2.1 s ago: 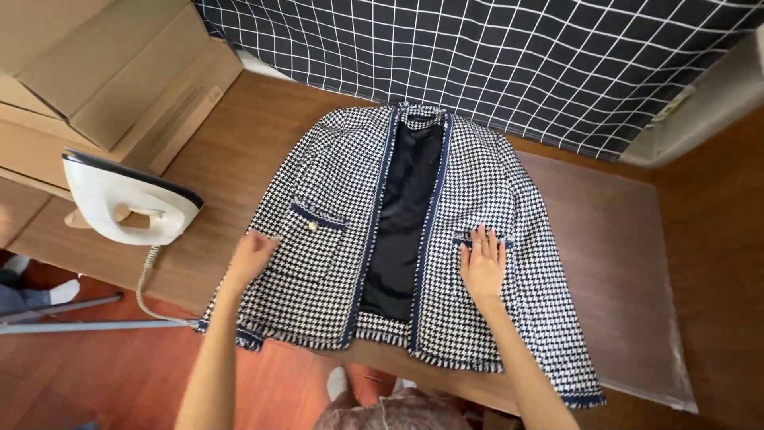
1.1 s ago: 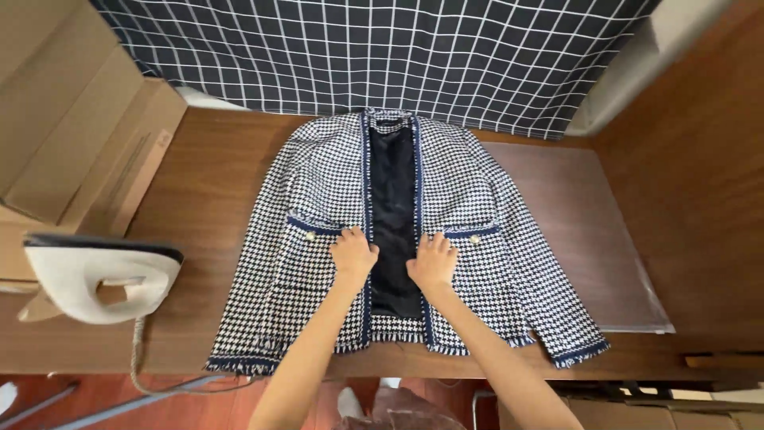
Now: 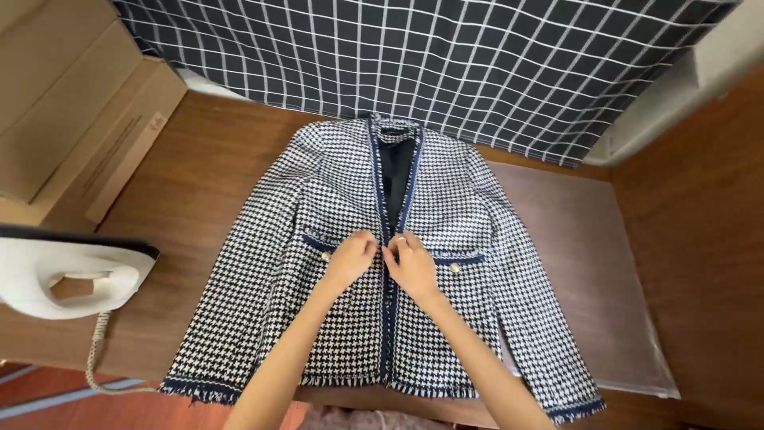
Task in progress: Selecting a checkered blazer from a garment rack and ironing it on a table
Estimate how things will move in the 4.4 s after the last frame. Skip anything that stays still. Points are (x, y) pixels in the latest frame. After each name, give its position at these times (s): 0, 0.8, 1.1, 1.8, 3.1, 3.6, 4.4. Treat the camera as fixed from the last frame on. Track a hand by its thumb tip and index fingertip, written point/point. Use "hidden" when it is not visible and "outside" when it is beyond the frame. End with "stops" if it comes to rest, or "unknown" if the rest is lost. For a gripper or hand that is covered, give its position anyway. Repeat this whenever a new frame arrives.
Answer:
houndstooth blazer with navy trim: (392, 257) (394, 246) (392, 246) (387, 214) (386, 203) (388, 207) (388, 211)
left hand: (374, 243)/(375, 248) (278, 212)/(272, 206) (280, 180)/(262, 175) (308, 98)/(290, 122) (343, 127)/(339, 111) (340, 136)/(334, 123) (335, 165)/(328, 149)
right hand: (383, 251)/(392, 252) (362, 247)/(363, 230) (376, 211)/(378, 199) (355, 134)/(379, 144) (346, 131)/(341, 112) (344, 123)/(353, 110) (357, 135)/(358, 115)

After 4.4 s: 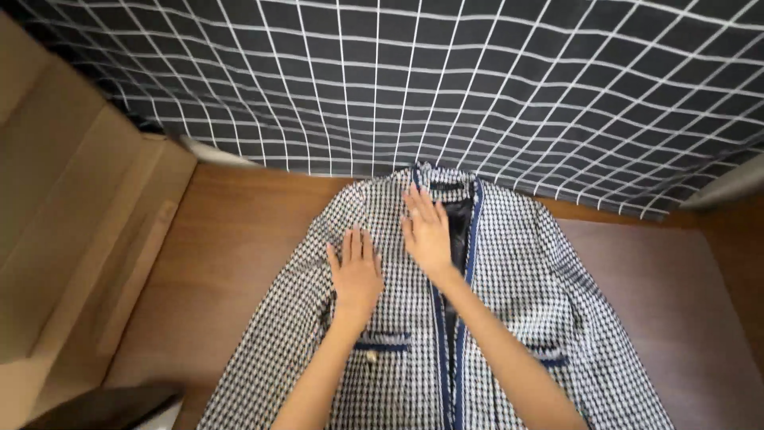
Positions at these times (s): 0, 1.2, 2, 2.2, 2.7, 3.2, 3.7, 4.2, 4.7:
houndstooth blazer with navy trim: (451, 317) (450, 345) (451, 353) (451, 353) (454, 350) (465, 353) (448, 333) (450, 325) (438, 320)
left hand: (378, 254)/(366, 232) (370, 362)/(364, 336) (342, 425)/(325, 398) (342, 426)/(321, 406) (487, 405)/(474, 376) (530, 375)/(520, 344) (518, 333)/(501, 315) (513, 267)/(513, 247) (510, 229)/(505, 207)
right hand: (403, 218)/(403, 193) (400, 377)/(392, 347) outside/(360, 410) outside/(355, 424) (506, 409)/(489, 387) (558, 393)/(565, 365) (528, 331)/(532, 338) (528, 278)/(528, 255) (516, 237)/(520, 215)

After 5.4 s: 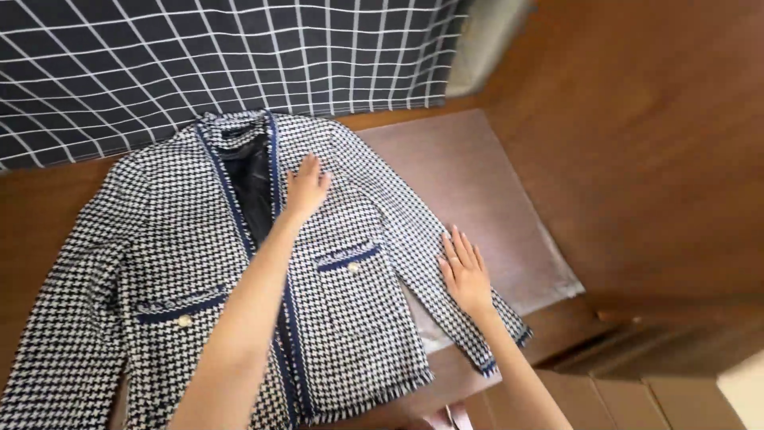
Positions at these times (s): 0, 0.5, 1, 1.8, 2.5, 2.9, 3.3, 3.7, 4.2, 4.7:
houndstooth blazer with navy trim: (269, 263) (279, 277) (278, 277) (277, 281) (266, 274) (244, 270) (248, 272) (249, 281) stops
left hand: (331, 171)/(320, 158) (406, 237)/(393, 207) (411, 243)/(399, 209) (339, 236)/(341, 216) (103, 347)/(72, 330) (107, 282)/(93, 258) (112, 290)/(101, 265) (17, 418)/(4, 405) outside outside
right hand: (441, 262)/(443, 235) (473, 293)/(493, 295) (466, 240)/(484, 230) (452, 267)/(468, 250) (152, 303)/(137, 280) (155, 290)/(142, 278) (155, 286)/(141, 279) (157, 288)/(140, 281) (162, 289)/(144, 284) (167, 289)/(152, 281)

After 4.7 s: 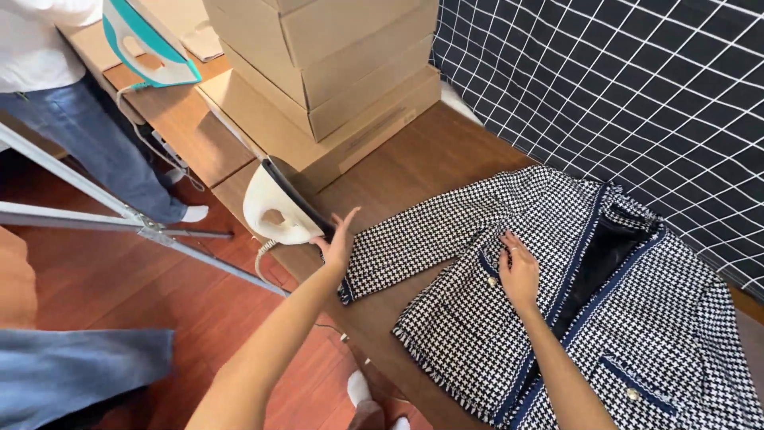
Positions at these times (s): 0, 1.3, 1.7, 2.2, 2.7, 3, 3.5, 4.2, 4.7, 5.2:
houndstooth blazer with navy trim: (571, 305) (576, 302) (574, 294) (569, 299) (579, 285) (578, 286) (581, 279) (576, 281) stops
white corded iron: (283, 208) (261, 206) stops
left hand: (310, 240)/(324, 231) (409, 225)/(401, 207) (419, 215)/(407, 201) (493, 205)/(489, 191) (539, 165)/(516, 175) (520, 179)/(506, 174) (504, 186)/(479, 189) (528, 190)/(534, 174) (496, 190)/(495, 177) (473, 212)/(473, 191)
right hand: (502, 251)/(500, 239) (505, 252)/(501, 239) (504, 247)/(500, 240) (523, 224)/(524, 216) (533, 187)/(544, 175) (542, 188)/(560, 183) (547, 184)/(566, 183) (535, 185)/(555, 173) (542, 180)/(561, 174) (502, 203)/(509, 189)

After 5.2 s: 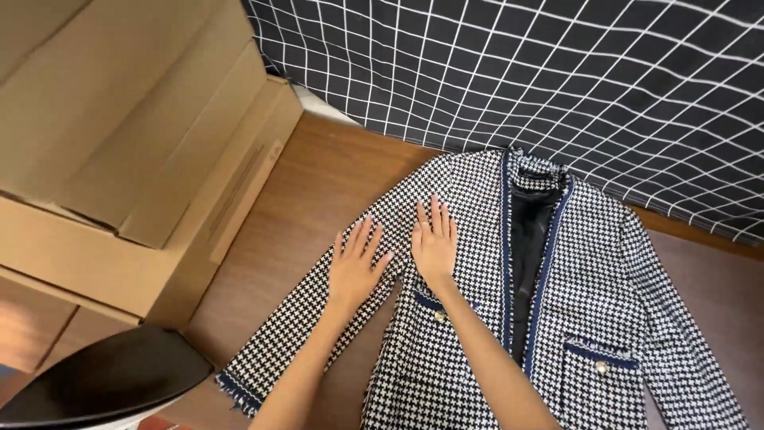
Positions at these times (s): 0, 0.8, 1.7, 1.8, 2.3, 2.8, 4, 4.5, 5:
white corded iron: (107, 382) (107, 382) (107, 382) (107, 382) (124, 376) (187, 408) outside (489, 424) (493, 405)
left hand: (392, 255)/(382, 226) (350, 297)/(331, 270) outside/(177, 424) outside (124, 412)/(117, 406) (174, 410)/(180, 398) outside (536, 413)/(512, 387) (545, 402)/(513, 369)
right hand: (418, 223)/(419, 202) (362, 268)/(359, 245) (389, 343)/(378, 323) (404, 363)/(396, 342) (415, 357)/(413, 343) (477, 409)/(467, 379) (502, 387)/(494, 362) (507, 380)/(505, 355) (506, 352)/(510, 344)

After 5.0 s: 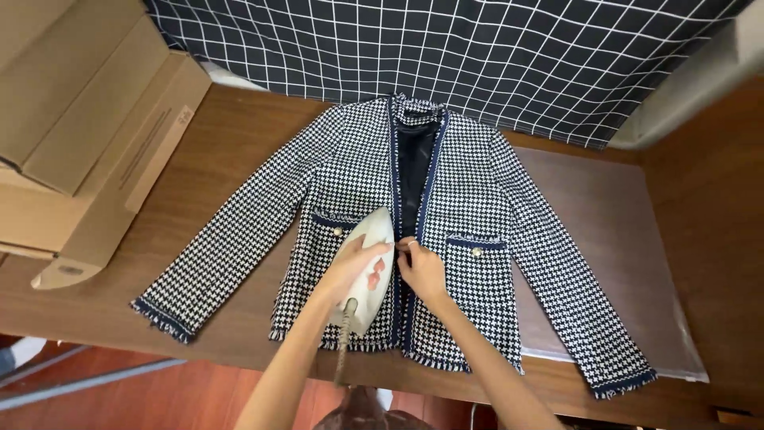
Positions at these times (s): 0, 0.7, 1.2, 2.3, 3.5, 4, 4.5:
white corded iron: (365, 270) (374, 213) (375, 189) (377, 141) (377, 147) (377, 150) (354, 185)
left hand: (393, 249)/(383, 244) (395, 181)/(388, 186) (395, 156)/(391, 166) (392, 107)/(393, 124) (382, 108)/(387, 127) (380, 106)/(382, 126) (366, 141)/(361, 159)
right hand: (402, 255)/(403, 247) (411, 227)/(406, 214) (417, 219)/(410, 208) (410, 204)/(398, 183) (410, 206)/(404, 191) (409, 197)/(407, 184) (398, 196)/(404, 183)

